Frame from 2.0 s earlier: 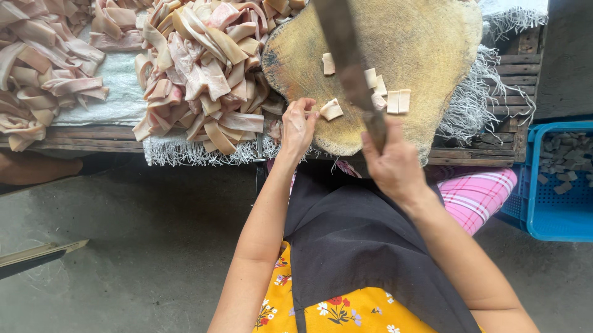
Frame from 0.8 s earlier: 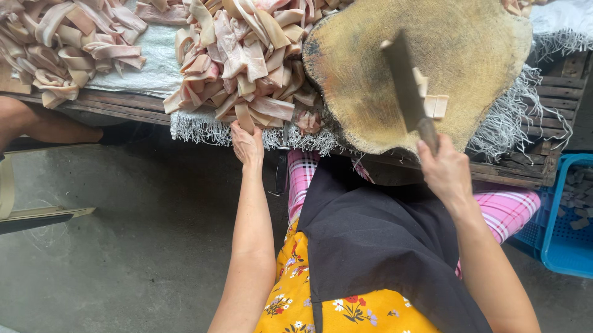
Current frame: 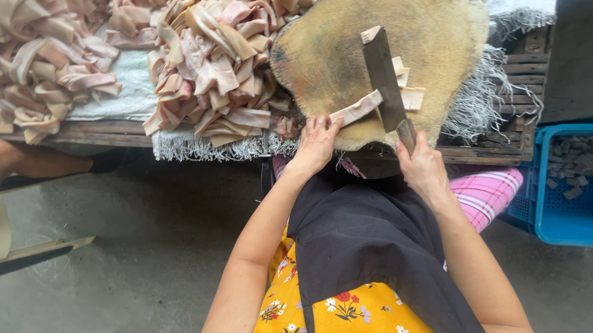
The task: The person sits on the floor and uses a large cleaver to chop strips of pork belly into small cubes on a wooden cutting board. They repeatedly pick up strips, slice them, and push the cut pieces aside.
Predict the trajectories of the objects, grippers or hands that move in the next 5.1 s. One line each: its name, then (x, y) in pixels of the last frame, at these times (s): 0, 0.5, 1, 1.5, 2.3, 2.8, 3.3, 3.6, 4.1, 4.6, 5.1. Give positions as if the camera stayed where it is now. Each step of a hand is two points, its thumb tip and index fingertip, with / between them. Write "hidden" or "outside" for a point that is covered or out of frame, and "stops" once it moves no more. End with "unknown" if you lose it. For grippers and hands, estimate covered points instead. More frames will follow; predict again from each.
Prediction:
large cleaver: (385, 85) (395, 82) (390, 51) (385, 48) (340, 90) (350, 64) (352, 70) (331, 112) (393, 87) (394, 85) (369, 57)
tan-skinned pork strip: (357, 109) (357, 108) (340, 110) (339, 108) (337, 113) (337, 114) (337, 114) (350, 108) hidden hidden hidden
wide pale pork strip: (249, 117) (249, 117) (249, 117) (249, 117) (249, 117) (249, 117) (249, 117) (249, 117) (238, 115) (345, 109) (350, 109)
bunch of pork cubes: (405, 83) (405, 83) (405, 83) (405, 83) (405, 83) (405, 83) (405, 83) (405, 83) (393, 88) (411, 78) (411, 78)
left hand: (322, 134)/(335, 114) (338, 119)/(331, 114) (316, 113)/(311, 111) (320, 111)/(317, 107) (325, 111)/(322, 109) (320, 108)/(319, 102) (288, 116)/(283, 105) (249, 134)/(248, 113) (245, 116)/(239, 111) (322, 106)/(319, 97) (323, 116)/(317, 109)
right hand: (397, 140)/(412, 140) (396, 149)/(408, 142) (390, 137)/(404, 127) (396, 132)/(408, 123) (365, 146)/(379, 137) (367, 147)/(381, 137) (374, 150)/(384, 138) (367, 163)/(376, 153) (405, 145)/(419, 146) (404, 145)/(416, 140) (389, 140)/(403, 134)

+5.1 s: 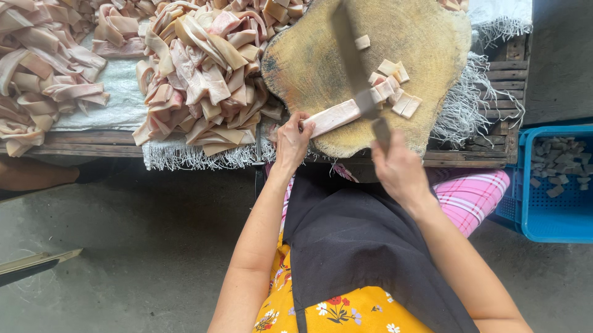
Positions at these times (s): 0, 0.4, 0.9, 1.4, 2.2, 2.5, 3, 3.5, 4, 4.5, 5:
large cleaver: (354, 65) (372, 53) (362, 61) (342, 86) (362, 56) (321, 95) (328, 91) (375, 99) (378, 95) (383, 94) (384, 92)
wide pale pork strip: (337, 116) (329, 118) (331, 116) (329, 118) (331, 119) (331, 112) (318, 117) hidden hidden hidden hidden
pink pork strip: hidden hidden hidden hidden hidden hidden (190, 92) (184, 94) (195, 82) (359, 84) (360, 85)
flat pale pink pork strip: hidden hidden hidden hidden hidden hidden hidden hidden (209, 84) (295, 109) (302, 104)
bunch of pork cubes: (394, 86) (394, 86) (394, 86) (394, 86) (394, 86) (394, 86) (394, 86) (391, 83) (406, 82) stops
left hand: (312, 122)/(306, 116) (314, 121)/(308, 115) (318, 118)/(313, 114) (320, 118)/(315, 112) (317, 115)/(314, 107) (324, 118)/(319, 111) (281, 123)/(269, 108) (205, 85)/(188, 87) (216, 83)/(210, 80) (339, 108)/(340, 101) (336, 109)/(347, 91)
right hand: (377, 144)/(391, 138) (390, 138)/(403, 129) (385, 138)/(396, 129) (370, 146)/(381, 134) (370, 144)/(384, 134) (350, 154)/(364, 148) (357, 162)/(365, 150) (392, 154)/(407, 148) stops

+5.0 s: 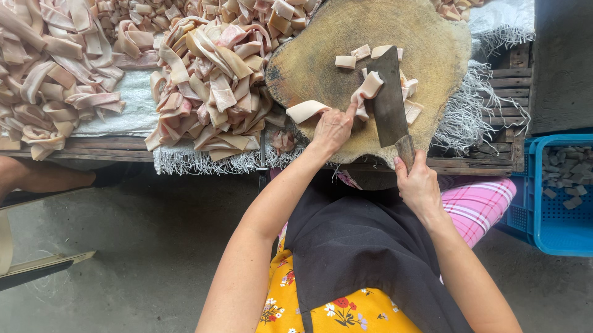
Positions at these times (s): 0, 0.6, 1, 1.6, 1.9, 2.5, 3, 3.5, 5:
large cleaver: (387, 100) (390, 96) (391, 98) (395, 96) (394, 98) (402, 71) (384, 89) (371, 100) (356, 92)
pink pork strip: (365, 93) (367, 93) (367, 93) (353, 104) (341, 110) (353, 129) (344, 131) (343, 129) (347, 126)
flat pale pink pork strip: (308, 110) (319, 108) (279, 78) stops
left hand: (341, 116)/(352, 98) (301, 98)/(303, 88) (276, 96)/(260, 84) (335, 102)/(328, 95) (340, 101)/(337, 85) (328, 132)/(321, 118) (325, 135)/(320, 130) (330, 132)/(326, 128) (273, 104)/(264, 100)
right hand: (396, 158)/(410, 157) (396, 155)/(410, 154) (397, 155)/(410, 154) (403, 154)/(416, 154) (409, 156)/(420, 152) (417, 157)/(432, 144) (403, 151)/(415, 142) (395, 157)/(407, 147) (383, 169)/(393, 158)

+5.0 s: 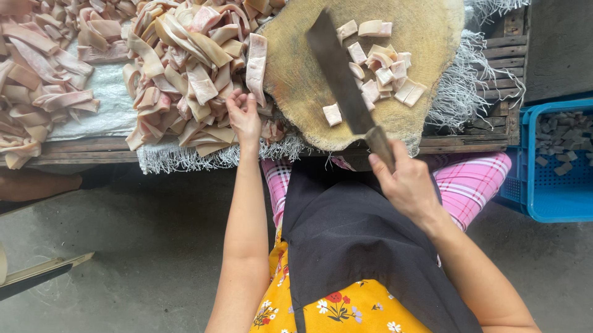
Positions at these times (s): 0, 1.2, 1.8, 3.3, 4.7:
large cleaver: (340, 76) (374, 52) (372, 48) (339, 93) (373, 89)
flat pale pink pork strip: (257, 69) (334, 114) (328, 118) (327, 117) hidden
left hand: (255, 94)/(245, 89) (307, 122)/(303, 120) (306, 124)/(303, 120) (319, 117)/(316, 114) (208, 39)/(165, 34)
right hand: (373, 158)/(383, 145) (398, 137)/(412, 125) (394, 134)/(407, 123) (369, 152)/(379, 141) (396, 152)/(409, 143)

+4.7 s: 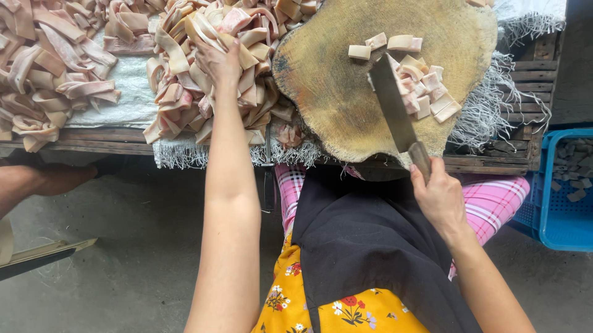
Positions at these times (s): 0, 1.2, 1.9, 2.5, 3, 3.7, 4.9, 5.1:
large cleaver: (393, 105) (393, 100) (398, 67) (411, 69) (404, 65) (357, 83) (479, 80) (474, 85)
long cream pork strip: (209, 35) (325, 51) (348, 133) (348, 135) (347, 134) (349, 132) hidden hidden
long tapered tan pork strip: (236, 49) (266, 70) stops
bunch of pork cubes: (418, 87) (395, 103) (395, 103) (395, 103) (395, 103) (395, 103) (420, 91) (433, 75)
left hand: (234, 42)/(193, 35) (311, 68)/(313, 73) (315, 142)/(314, 138) (321, 140)/(318, 138) (327, 137)/(323, 134) (336, 131)/(334, 128) (406, 153)/(391, 113) (422, 132)/(409, 89)
right hand: (411, 168)/(424, 160) (409, 161)/(425, 155) (410, 157)/(424, 146) (405, 156)/(418, 149) (409, 153)/(424, 143) (383, 165)/(397, 156) (458, 157)/(476, 151) (454, 153)/(471, 148)

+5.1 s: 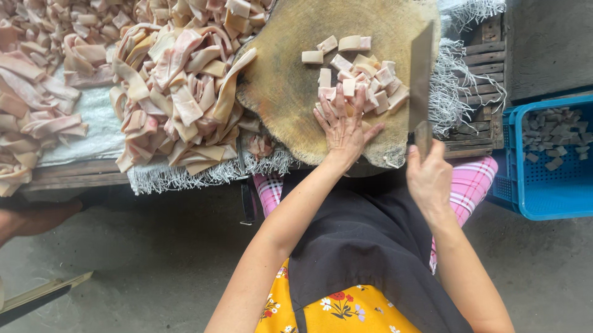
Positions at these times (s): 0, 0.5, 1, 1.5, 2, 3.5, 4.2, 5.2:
large cleaver: (421, 79) outside (393, 94) (393, 96) (371, 60) (324, 103) (324, 75) (308, 108)
long tapered tan pork strip: (229, 84) (229, 84) (258, 71) (345, 116) (320, 123) (309, 133) (315, 128) (312, 137)
bunch of pork cubes: (363, 80) outside (322, 46) stops
left hand: (383, 128)/(362, 89) (365, 3)/outside (260, 87)/(251, 79) (318, 129)/(330, 117) (291, 141)/(287, 130) (291, 141)/(288, 137) (299, 135)/(298, 131) (308, 141)/(301, 132)
right hand: (412, 146)/(428, 138) (418, 86)/(432, 72) (417, 153)/(425, 145) (404, 159)/(416, 154) (389, 148)/(405, 133) (353, 158)/(365, 146) (354, 154)/(365, 139) (343, 162)/(354, 151)

